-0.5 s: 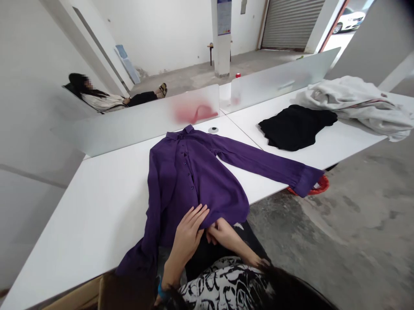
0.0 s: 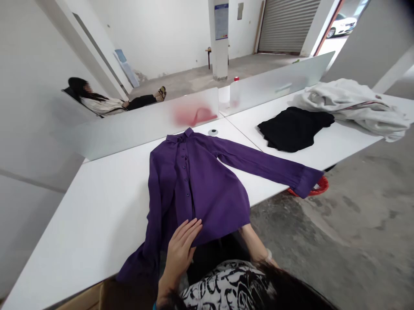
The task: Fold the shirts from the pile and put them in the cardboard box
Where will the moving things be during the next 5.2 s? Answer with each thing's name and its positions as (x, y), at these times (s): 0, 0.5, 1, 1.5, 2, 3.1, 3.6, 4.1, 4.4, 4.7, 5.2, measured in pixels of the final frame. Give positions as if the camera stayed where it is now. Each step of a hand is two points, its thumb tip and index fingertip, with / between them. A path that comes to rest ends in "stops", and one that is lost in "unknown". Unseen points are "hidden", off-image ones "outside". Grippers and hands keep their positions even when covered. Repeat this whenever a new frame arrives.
left hand: (194, 240)/(204, 225) (179, 247)/(190, 228) (206, 244)/(213, 232) (169, 240)/(173, 237) (126, 247)/(127, 243) (142, 259)/(142, 262) unknown

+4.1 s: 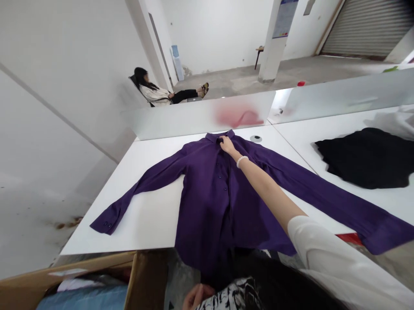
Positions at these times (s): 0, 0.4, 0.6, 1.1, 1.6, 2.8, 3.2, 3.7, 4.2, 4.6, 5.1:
purple button-up shirt: (224, 188) (225, 185) (226, 185) (227, 186) (226, 187) (226, 187) (227, 187) (230, 186) (232, 188) (234, 188) (230, 190)
right hand: (222, 142)/(220, 138) (224, 152)/(227, 151) (225, 155)/(227, 154) (223, 154)/(228, 152) (225, 154)/(224, 153) (220, 146)/(223, 144) (222, 150)/(222, 151) (225, 149)/(221, 150) (225, 151)/(223, 150) (230, 147)/(226, 145) (222, 153)/(217, 153)

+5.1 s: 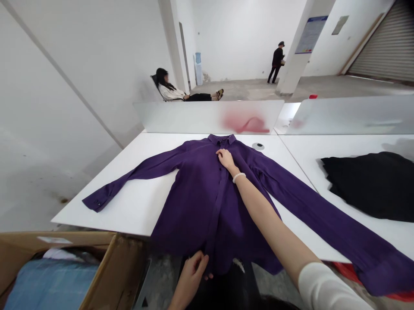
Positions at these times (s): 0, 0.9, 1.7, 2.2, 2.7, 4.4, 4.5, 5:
left hand: (208, 254)/(206, 268) (212, 253)/(213, 263) (174, 234)/(178, 237) (100, 205)/(100, 206) (99, 170)/(105, 174) (245, 210)/(246, 200) (252, 220)/(252, 211) (249, 223)/(254, 217)
right hand: (220, 154)/(216, 154) (222, 149)/(220, 143) (218, 152)/(217, 148) (224, 190)/(218, 189) (236, 224)/(231, 219) (364, 260)/(361, 260) (368, 265)/(366, 267) outside

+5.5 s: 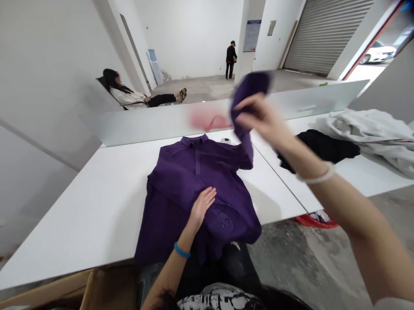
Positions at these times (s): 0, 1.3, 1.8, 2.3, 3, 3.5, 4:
purple button-up shirt: (197, 193) (198, 193) (201, 199) (201, 193) (199, 172) (200, 188) (201, 188)
left hand: (202, 194)/(212, 189) (137, 259)/(134, 263) unknown
right hand: (252, 123)/(244, 121) (249, 239)/(244, 231) (275, 248)/(270, 245) (260, 178)/(258, 180) (208, 175)/(211, 165) (221, 196)/(219, 184) (244, 191)/(240, 187)

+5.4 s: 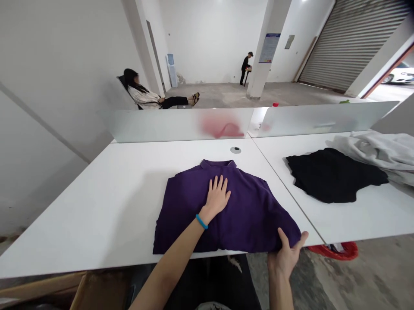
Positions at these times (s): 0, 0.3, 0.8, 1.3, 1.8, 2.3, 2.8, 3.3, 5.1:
purple button-up shirt: (219, 208) (216, 209) (189, 210) (189, 213) (189, 231) (177, 239) outside outside hidden
black jacket with gold buttons: (331, 174) (331, 174) (331, 174) (331, 174) (331, 174) hidden hidden hidden (353, 167)
left hand: (231, 193)/(229, 182) (226, 189)/(224, 182) (148, 211)/(148, 208) (169, 225)/(165, 220) (162, 263)/(157, 261) (152, 276)/(159, 263) outside outside unknown
right hand: (280, 227)/(307, 232) (268, 205)/(288, 200) (149, 262)/(137, 248) (216, 228)/(217, 212) (204, 189)/(203, 184) (179, 187)/(178, 182) outside outside (321, 151)/(325, 157)

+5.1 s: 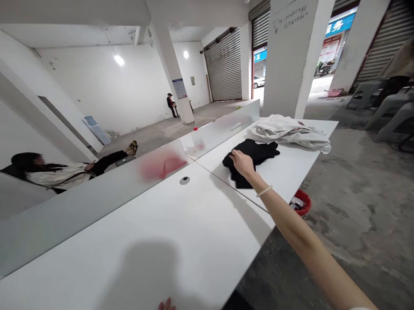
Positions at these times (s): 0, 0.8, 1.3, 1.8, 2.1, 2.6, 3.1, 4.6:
black jacket with gold buttons: (249, 160) (171, 306) outside (142, 308) (152, 269) (151, 264) (141, 270) (167, 273)
right hand: (232, 156)/(236, 159) (192, 281)/(190, 277) (178, 212)/(178, 204) (197, 294)/(177, 298) (201, 233)/(190, 231) (200, 303)/(183, 292) (225, 198)/(224, 190) (254, 290)/(222, 274)

